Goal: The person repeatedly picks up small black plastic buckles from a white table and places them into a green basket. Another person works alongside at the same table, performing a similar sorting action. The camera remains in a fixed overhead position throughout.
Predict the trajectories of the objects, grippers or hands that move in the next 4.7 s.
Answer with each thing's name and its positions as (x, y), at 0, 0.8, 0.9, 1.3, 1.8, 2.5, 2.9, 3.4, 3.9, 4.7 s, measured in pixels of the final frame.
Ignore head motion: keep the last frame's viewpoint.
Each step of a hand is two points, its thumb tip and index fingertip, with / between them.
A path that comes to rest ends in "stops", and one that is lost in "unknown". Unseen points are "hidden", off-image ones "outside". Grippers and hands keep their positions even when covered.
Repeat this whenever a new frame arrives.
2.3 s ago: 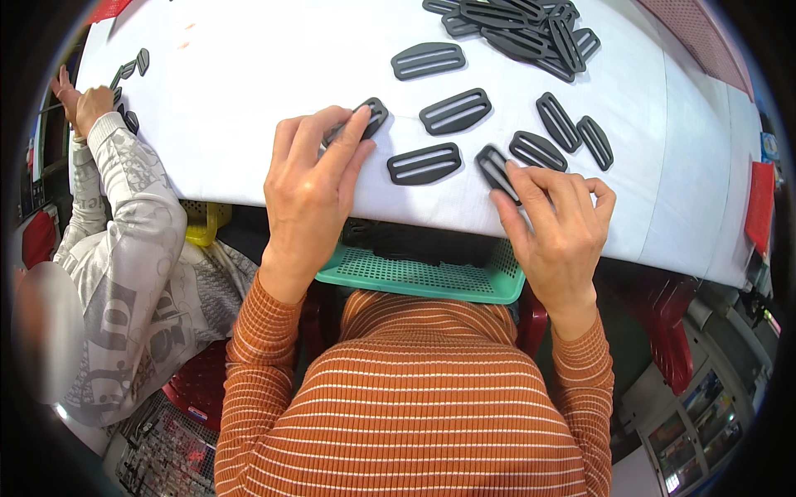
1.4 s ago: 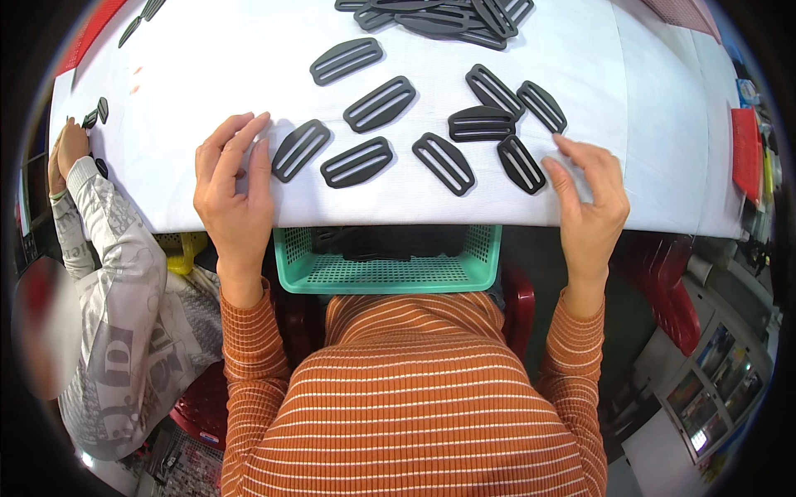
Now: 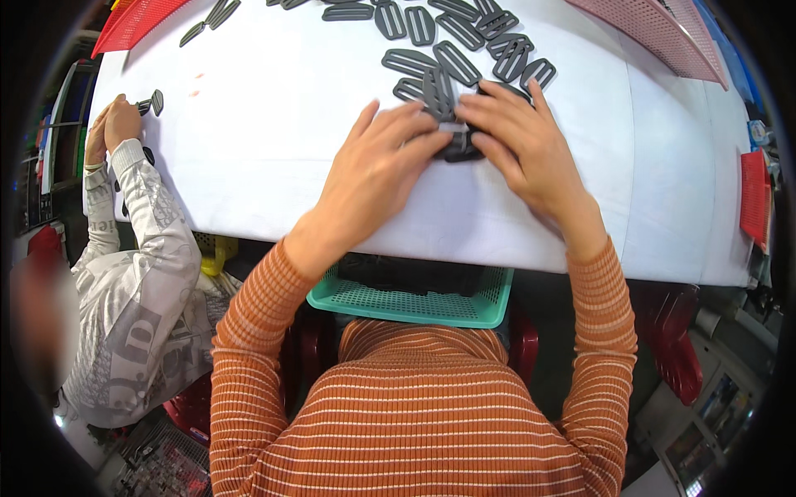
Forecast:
black plastic buckle: (450, 147) (364, 170) stops
black plastic buckle: (473, 144) (432, 171) stops
black plastic buckle: (438, 93) (438, 93) (380, 108) (369, 120) stops
black plastic buckle: hidden (450, 99) (442, 98) (426, 112) (429, 140) stops
black plastic buckle: hidden (514, 110) (514, 110) (514, 110) (510, 124) (496, 143) stops
black plastic buckle: (417, 92) (417, 92) (417, 92) (393, 65) (366, 73) stops
black plastic buckle: (409, 61) (409, 61) (409, 61) (409, 61) (409, 61) (378, 67) (375, 78) (367, 70) (367, 70) hidden
black plastic buckle: (456, 62) (456, 62) (456, 62) (456, 62) (456, 62) (424, 42) (439, 90) (449, 118) stops
black plastic buckle: (537, 75) (537, 75) (537, 75) (537, 75) (537, 75) (537, 75) (507, 54) (468, 79) stops
black plastic buckle: hidden hidden hidden hidden hidden hidden (466, 18) (466, 18) (464, 22) (458, 34)
left hand: (421, 159)/(444, 133) (367, 170)/(367, 129) (383, 123)/(376, 80) (353, 96)/(369, 60) (343, 75)/(363, 52) (333, 55)/(361, 38) (363, 72)/(365, 54) (348, 55)/(356, 40) (349, 62)/(363, 51) (397, 54)/(407, 38)
right hand: (476, 136)/(463, 106) (452, 170)/(443, 142) (457, 118)/(450, 91) (432, 126)/(427, 108) (525, 122)/(514, 99) (429, 51)/(417, 20) (431, 77)/(432, 61) (527, 65)/(495, 37) (494, 44)/(477, 28) (513, 105)/(393, 210)

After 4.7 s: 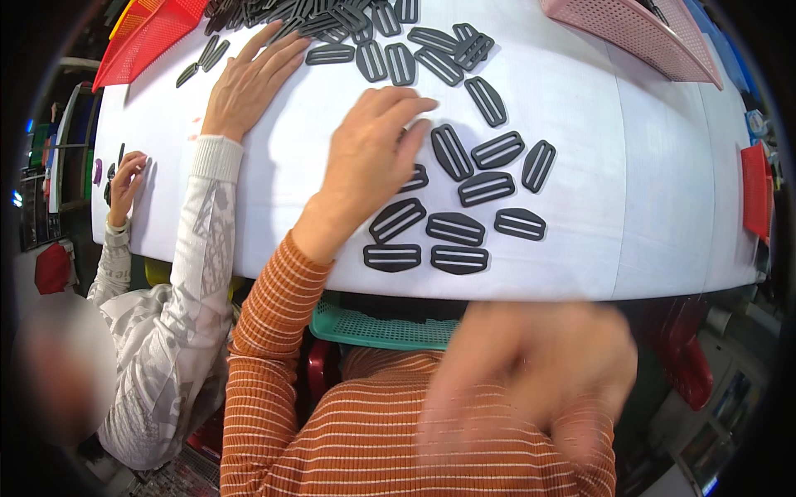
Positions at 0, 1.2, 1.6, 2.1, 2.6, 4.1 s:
black plastic buckle: (486, 101) (500, 111) (490, 107) (479, 101) (488, 114) (481, 111)
black plastic buckle: (330, 55) (330, 55) (330, 55) (330, 55) (330, 55) (344, 62)
left hand: (421, 124)/(430, 105) (491, 113)/(496, 90) (480, 108)/(487, 91) (469, 102)/(480, 92) (472, 111)/(485, 97) (362, 83)/(375, 61)
right hand: (559, 411)/(464, 422) (509, 135)/(513, 106) (503, 142)/(501, 114) (494, 136)/(495, 116) (515, 144)/(513, 126) (497, 134)/(500, 120)

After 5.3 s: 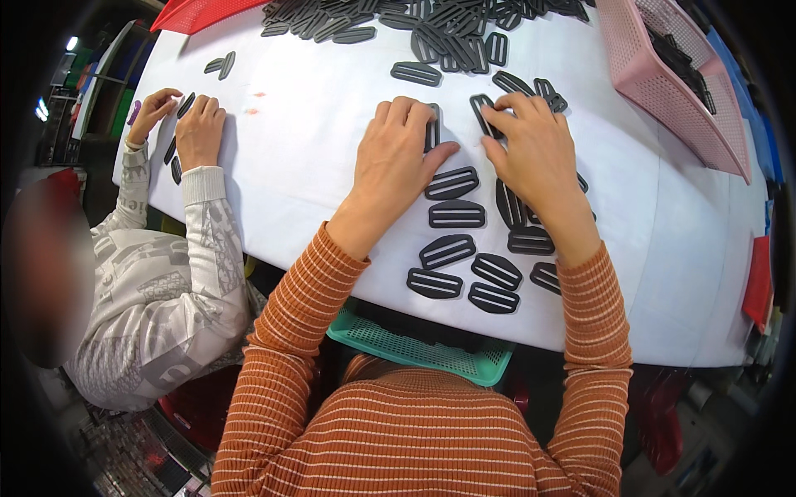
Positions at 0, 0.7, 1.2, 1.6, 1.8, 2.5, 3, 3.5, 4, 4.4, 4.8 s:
black plastic buckle: (434, 283) (434, 283) (434, 283) (434, 283) (434, 283) (434, 283) (434, 283) (434, 283) (434, 283) (441, 277) (438, 301)
black plastic buckle: (485, 116) (495, 140) (495, 140) (495, 140) (495, 140) (495, 140) (495, 140) (491, 141) (469, 155) hidden hidden
black plastic buckle: (415, 73) (416, 92) (415, 95) (406, 97) (406, 97) (406, 97) (406, 97) (406, 97) hidden hidden hidden
black plastic buckle: (514, 84) (514, 84) (505, 110) (500, 102) (500, 102) (500, 102) (500, 102) (500, 102) (500, 102) hidden hidden
black plastic buckle: (553, 103) (556, 101) (558, 104) (560, 107) (564, 134) (565, 142) stops
black plastic buckle: (544, 89) (553, 77) (555, 79) (557, 81) (557, 81) (546, 88) (578, 100) (575, 102) (575, 102) hidden hidden
left hand: (439, 138)/(431, 128) (399, 108)/(405, 83) (407, 104)/(407, 78) (382, 85)/(388, 71) (378, 84)/(380, 71) (378, 81)/(383, 67) (374, 86)/(380, 68) (375, 82)/(377, 65) (389, 180)/(404, 162) (420, 304)/(432, 278) (416, 308)/(429, 304)
right hand: (484, 139)/(487, 114) (534, 106)/(529, 87) (539, 109)/(536, 91) (578, 117)/(566, 96) (588, 132)/(586, 119) (542, 87)/(557, 74) (568, 99)/(568, 85) (526, 142)/(516, 131) (516, 288)/(524, 271) (484, 327)/(500, 297) (499, 322)/(508, 309)

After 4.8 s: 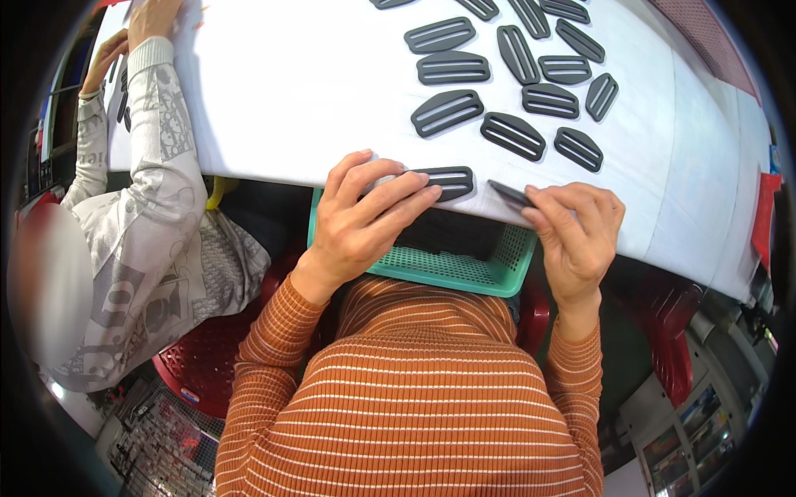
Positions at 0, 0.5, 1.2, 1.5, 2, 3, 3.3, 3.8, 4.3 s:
black plastic buckle: (511, 195) hidden hidden hidden hidden (513, 175) (513, 175) (517, 171) (517, 182)
black plastic buckle: (446, 112) (449, 110) (461, 111) (461, 110) (457, 104) (427, 115) (431, 129) stops
black plastic buckle: (578, 149) (578, 149) (578, 149) (578, 149) (578, 149) (578, 149) (578, 149) (578, 149) (582, 132)
black plastic buckle: (453, 67) (453, 67) (453, 67) (453, 67) (453, 67) (453, 67) (453, 67) (453, 67) (463, 43)
left hand: (413, 204)/(429, 191) (432, 145)/(444, 110) (440, 150)/(456, 97) (433, 146)/(449, 98) (429, 138)/(449, 94) (409, 140)/(420, 95) (401, 127)/(413, 100) (421, 196)/(437, 165) (431, 73)/(443, 44)
right hand: (521, 213)/(532, 187) (456, 169)/(484, 115) (462, 133)/(468, 95) (462, 145)/(470, 108) (458, 126)/(465, 93) (529, 155)/(530, 129) (535, 143)/(536, 124) (527, 203)/(535, 171) (587, 154)/(590, 134)

